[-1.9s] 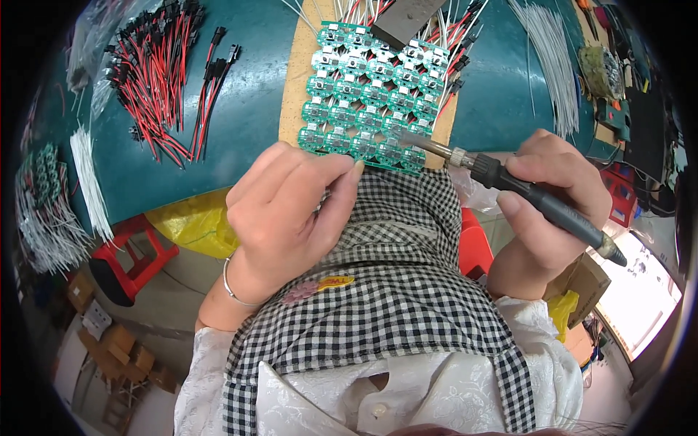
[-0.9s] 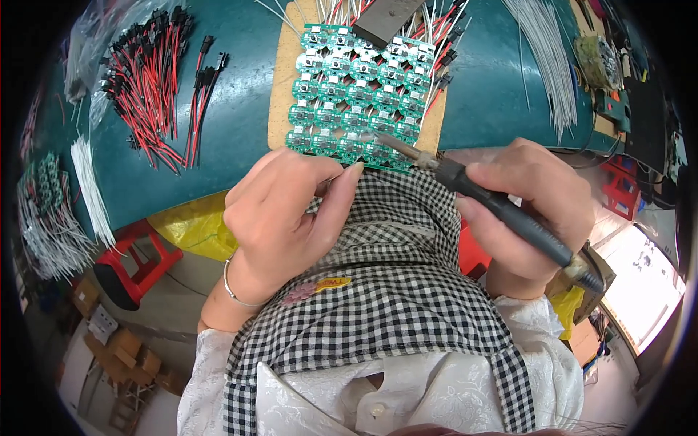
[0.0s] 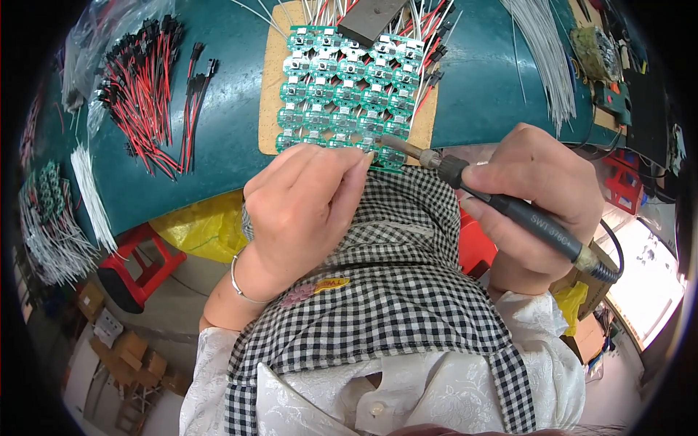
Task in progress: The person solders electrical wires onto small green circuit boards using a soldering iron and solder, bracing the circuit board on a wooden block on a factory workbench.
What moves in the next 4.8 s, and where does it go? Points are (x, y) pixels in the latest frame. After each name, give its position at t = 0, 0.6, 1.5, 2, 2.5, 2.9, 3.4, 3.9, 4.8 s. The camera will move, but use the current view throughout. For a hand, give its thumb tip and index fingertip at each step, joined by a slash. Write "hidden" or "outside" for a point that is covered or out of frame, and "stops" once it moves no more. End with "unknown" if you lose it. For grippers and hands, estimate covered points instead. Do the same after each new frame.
black soldering iron: (489, 193) (505, 190) (533, 187) (497, 192) (521, 180) (508, 186) (526, 180) (420, 143) (439, 124)
thin solder wire: (371, 150) (378, 154) (387, 159) (374, 154) (391, 155) (392, 148) (310, 157) (286, 121) (304, 130)
left hand: (361, 159)/(359, 160) (365, 163)/(367, 161) (370, 165)/(370, 166) (361, 161)/(360, 165) (374, 161)/(378, 163) (378, 158)/(378, 157) (306, 168)/(293, 170) (278, 133)/(273, 129) (293, 144)/(281, 144)
right hand: (477, 212)/(485, 172) (494, 200)/(510, 165) (517, 200)/(533, 161) (478, 193)/(490, 163) (507, 193)/(519, 155) (497, 216)/(503, 168) (507, 209)/(530, 156) (400, 155)/(409, 114) (423, 139)/(431, 93)

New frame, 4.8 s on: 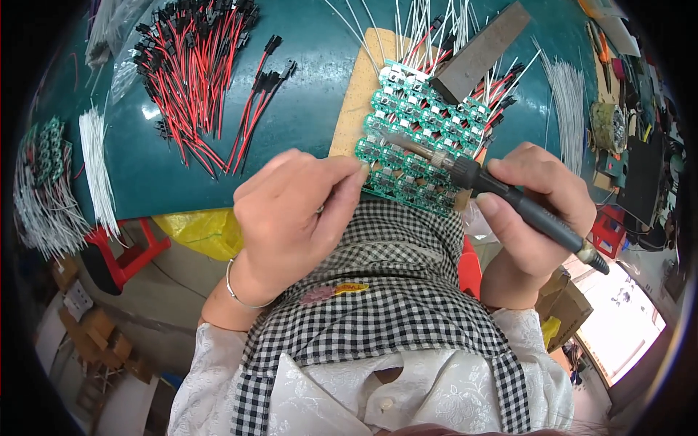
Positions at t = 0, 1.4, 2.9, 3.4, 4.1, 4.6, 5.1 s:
black soldering iron: (494, 189) (480, 208) (518, 208) (497, 216) (518, 206) (513, 216) (515, 218)
thin solder wire: (369, 161) (380, 153) (396, 167) (398, 157) (411, 168) (408, 173) (416, 168)
left hand: (352, 171)/(347, 171) (369, 163)/(369, 159) (379, 179)/(381, 177) (386, 168)/(390, 168) (397, 172)/(401, 172) (390, 184)/(391, 186) (400, 180)/(406, 177)
right hand: (477, 196)/(495, 164) (462, 211)/(481, 186) (507, 216)/(523, 189) (481, 218)/(499, 195) (506, 215)/(519, 186) (500, 234)/(514, 202) (504, 222)/(521, 198)

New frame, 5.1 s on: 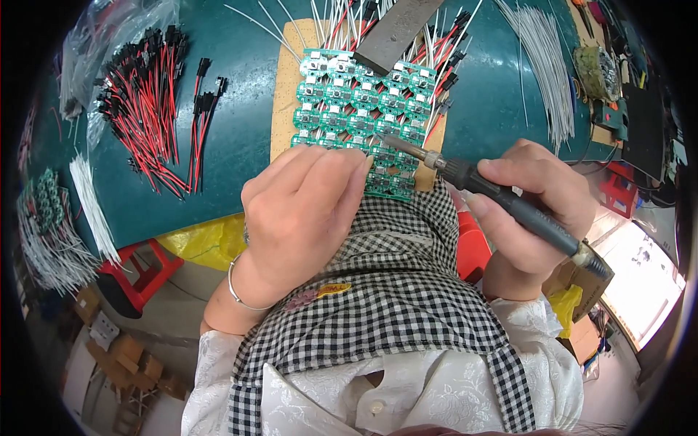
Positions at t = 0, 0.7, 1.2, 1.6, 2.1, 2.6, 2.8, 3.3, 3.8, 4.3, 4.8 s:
black soldering iron: (490, 191) (510, 195) (504, 186) (509, 192) (507, 192) (507, 203) (532, 198) (517, 197) (512, 198) (521, 187) (440, 148)
thin solder wire: (371, 152) (370, 161) (388, 154) (385, 166) (393, 155) (397, 165) (398, 164) (408, 156) (405, 153) (307, 147) (298, 120)
left hand: (358, 167)/(359, 164) (359, 175)/(352, 178) (376, 162)/(378, 163) (374, 170)/(366, 177) (379, 165)/(386, 161) (378, 174)/(378, 176) (382, 170)/(384, 173) (395, 164)/(401, 163) (386, 167)/(393, 164) (295, 160)/(289, 158) (289, 135)/(284, 133)
right hand: (478, 196)/(492, 166) (493, 205)/(509, 172) (497, 205)/(503, 168) (498, 218)/(509, 171) (492, 199)/(505, 170) (494, 211)/(510, 179) (516, 211)/(532, 175) (509, 218)/(518, 178) (502, 232)/(511, 181) (505, 213)/(526, 158) (421, 160)/(436, 118)

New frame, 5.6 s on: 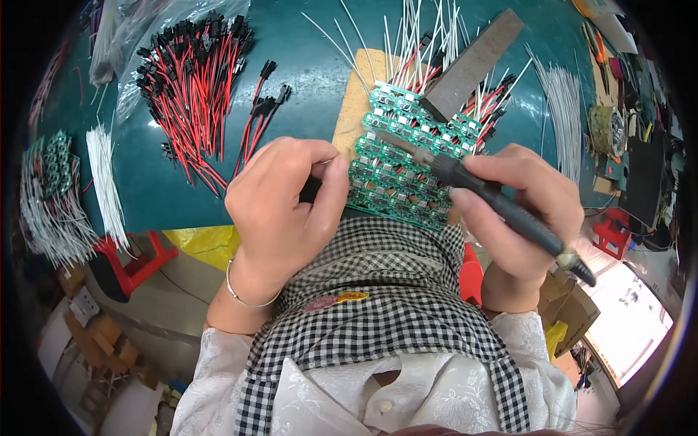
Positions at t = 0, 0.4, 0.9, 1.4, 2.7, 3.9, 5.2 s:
black soldering iron: (478, 187) (488, 179) (481, 193) (492, 181) (489, 180) (498, 195) (505, 187)
thin solder wire: (345, 155) (370, 148) (364, 158) (355, 151) (369, 147) (371, 155) (386, 159)
left hand: (341, 157)/(334, 156) (362, 158)/(358, 157) (357, 164)/(350, 171) (348, 158)/(342, 161) (362, 156)/(355, 158) (362, 165)/(359, 166) (371, 169)/(368, 171)
right hand: (457, 192)/(472, 162) (474, 190)/(480, 156) (469, 210)/(473, 167) (477, 200)/(489, 154) (476, 199)/(481, 153) (488, 208)/(506, 173) (491, 202)/(502, 158)

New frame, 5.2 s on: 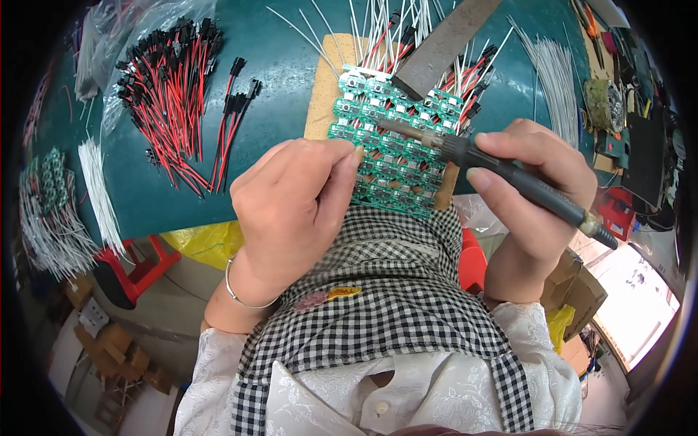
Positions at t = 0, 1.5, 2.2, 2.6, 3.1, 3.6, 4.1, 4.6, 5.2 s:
black soldering iron: (491, 165) (511, 179) (487, 182) (522, 180) (507, 177) (531, 176) (512, 186) (501, 189) (521, 183)
thin solder wire: (361, 145) (374, 151) (371, 145) (380, 153) (384, 144) (379, 153) (398, 146) stops
left hand: (347, 158)/(342, 159) (356, 161)/(353, 158) (360, 156)/(352, 155) (363, 163)/(361, 160) (372, 154)/(372, 150) (372, 164)/(368, 163) (383, 158)/(382, 157) (380, 159)/(375, 163) (385, 155)/(387, 151)
right hand: (477, 182)/(485, 133) (500, 198)/(514, 153) (474, 196)/(486, 155) (507, 191)/(520, 154) (498, 203)/(500, 155) (520, 204)/(529, 153) (497, 198)/(511, 165) (490, 204)/(504, 162) (511, 203)/(521, 156)

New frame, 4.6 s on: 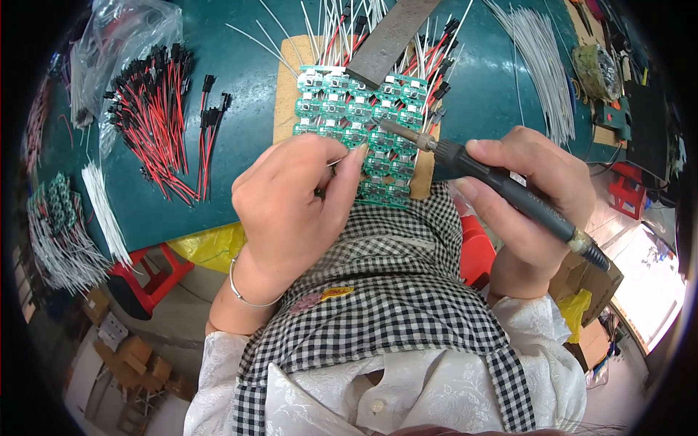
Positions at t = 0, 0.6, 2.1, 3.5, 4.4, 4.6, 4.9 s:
black soldering iron: (483, 173) (506, 165) (511, 162) (504, 182) (525, 172) (522, 178) (539, 181)
thin solder wire: (364, 143) (368, 140) (384, 144) (391, 136) (410, 141) (412, 138) (394, 150)
left hand: (354, 154)/(346, 158) (358, 149)/(358, 145) (371, 157)/(369, 154) (383, 144)/(387, 140) (397, 148)/(398, 147) (397, 144)/(399, 145) (384, 159)/(377, 161)
right hand: (473, 191)/(483, 144) (496, 188)/(502, 135) (502, 194)/(501, 137) (489, 189)/(503, 158) (516, 187)/(523, 148) (514, 209)/(519, 158) (530, 215)/(535, 158)

